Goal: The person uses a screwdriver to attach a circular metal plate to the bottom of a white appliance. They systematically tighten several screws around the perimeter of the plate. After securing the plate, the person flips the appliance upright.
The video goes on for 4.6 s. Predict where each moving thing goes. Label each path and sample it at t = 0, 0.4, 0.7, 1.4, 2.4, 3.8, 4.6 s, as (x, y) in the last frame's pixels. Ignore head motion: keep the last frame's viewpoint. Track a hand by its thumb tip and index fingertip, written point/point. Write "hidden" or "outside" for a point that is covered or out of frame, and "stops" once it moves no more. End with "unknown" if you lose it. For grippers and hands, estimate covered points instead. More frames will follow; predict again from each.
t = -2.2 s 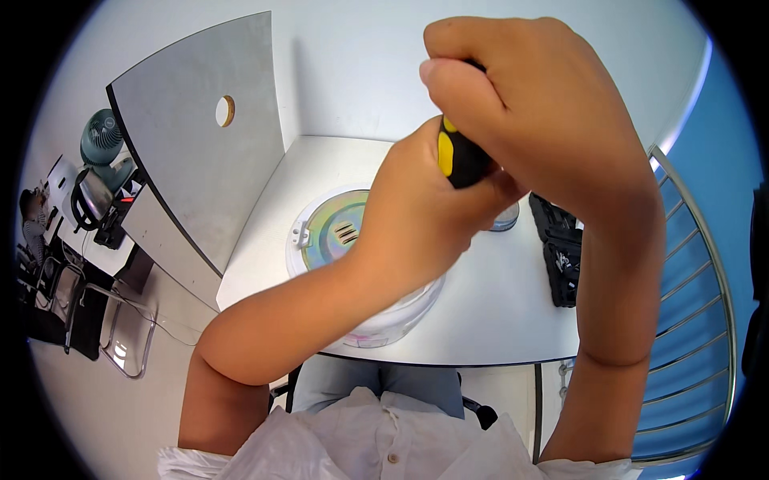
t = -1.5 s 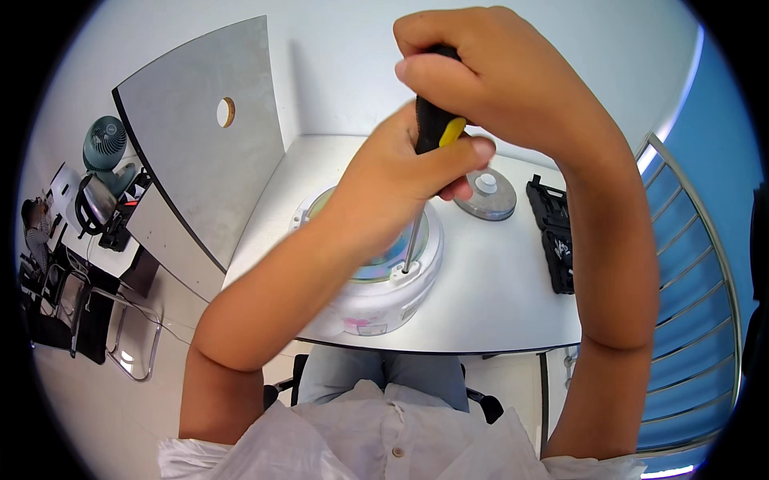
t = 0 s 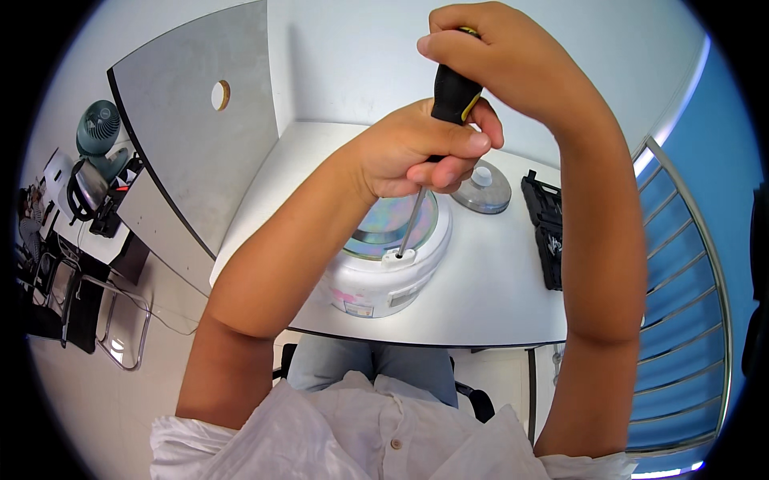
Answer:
black and yellow screwdriver: (447, 118) (430, 121) (444, 137) (514, 247) (464, 195) (434, 158) (458, 170)
white rice cooker with pink flowers: (384, 254) (384, 254) (384, 254) (390, 252) (414, 262) (378, 288) (378, 288)
left hand: (481, 140)/(491, 142) (455, 142)/(478, 151) (396, 141)/(405, 103) (331, 206)/(347, 184) (393, 311)/(400, 256) (498, 199)/(475, 197) (524, 231)/(523, 203)
right hand: (426, 44)/(451, 69) (424, 48)/(451, 70) (421, 53)/(455, 37) (589, 181)/(568, 150) (584, 78)/(493, 20) (371, 74)/(457, 70) (437, 48)/(376, 50)

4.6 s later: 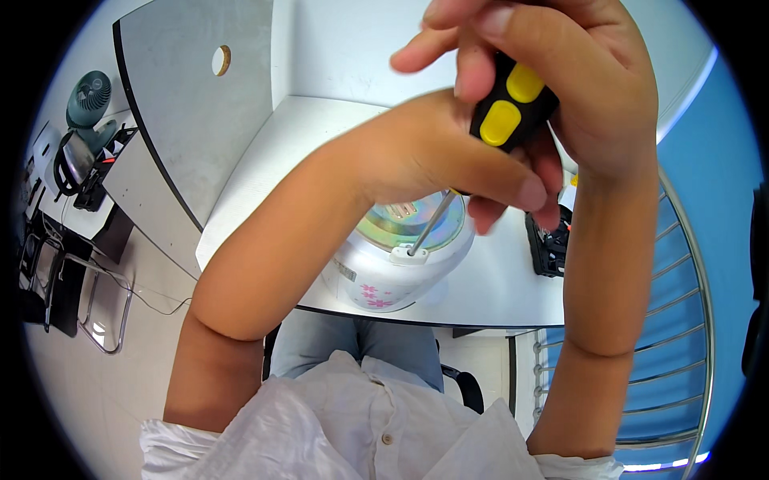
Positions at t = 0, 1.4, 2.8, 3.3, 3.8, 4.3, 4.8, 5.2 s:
black and yellow screwdriver: (493, 130) (500, 127) (509, 124) (496, 126) (478, 121) (488, 111) (491, 123) (498, 131)
left hand: (546, 194)/(541, 172) (526, 170)/(545, 173) (558, 132)/(528, 124) (552, 159)/(538, 137) (531, 166)/(535, 157) (546, 166)/(550, 146) (548, 172)/(546, 163) (542, 170)/(536, 164)
right hand: (488, 18)/(436, 7) (556, 83)/(508, 26) (461, 87)/(555, 83) (472, 40)/(515, 51) (487, 54)/(501, 40) (482, 87)/(513, 59) (467, 62)/(514, 68) (453, 40)/(514, 67)

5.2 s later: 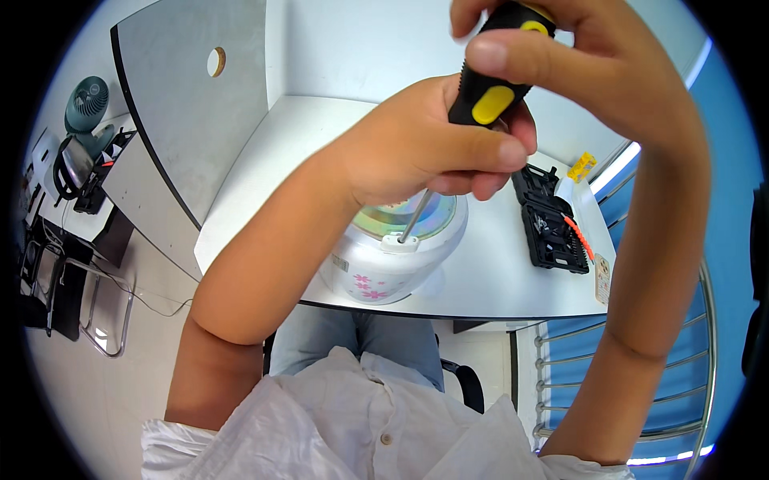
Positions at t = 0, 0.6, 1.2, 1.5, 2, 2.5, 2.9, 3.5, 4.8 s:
black and yellow screwdriver: (475, 110) (466, 115) (468, 107) (475, 102) (468, 107) (463, 104) (455, 104) (562, 65) (500, 254)
white rice cooker with pink flowers: (393, 238) (393, 238) (393, 238) (393, 238) (393, 238) (393, 238) (393, 238) (393, 238) (382, 216)
left hand: (522, 147)/(518, 144) (528, 164)/(520, 170) (533, 154)/(541, 151) (523, 140)/(512, 134) (521, 119)/(490, 111) (518, 119)/(492, 101) (492, 145)/(514, 142) (323, 163)/(312, 130) (291, 185)/(320, 185)
right hand: (422, 26)/(487, 49) (424, 25)/(476, 42) (436, 21)/(484, 52) (444, 33)/(500, 50) (449, 7)/(510, 44) (452, 14)/(522, 44) (425, 27)/(500, 51) (646, 5)/(642, 11) (465, 214)/(452, 203)

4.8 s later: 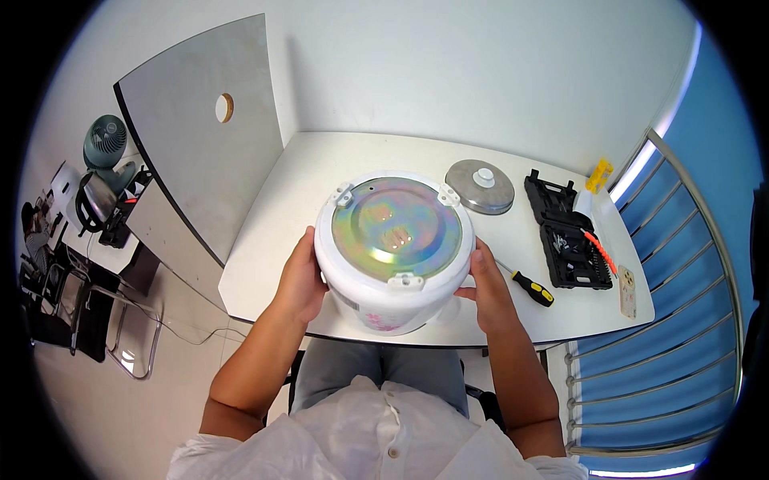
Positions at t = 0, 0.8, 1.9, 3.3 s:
white rice cooker with pink flowers: (394, 252) (367, 192) (379, 196) (359, 182)
left hand: (304, 226)/(334, 223) (293, 196)/(307, 169) (333, 229)/(317, 184) (406, 307)/(398, 277)
right hand: (474, 246)/(464, 232) (439, 229)/(442, 177) (440, 227)/(436, 198) (387, 279)/(388, 217)

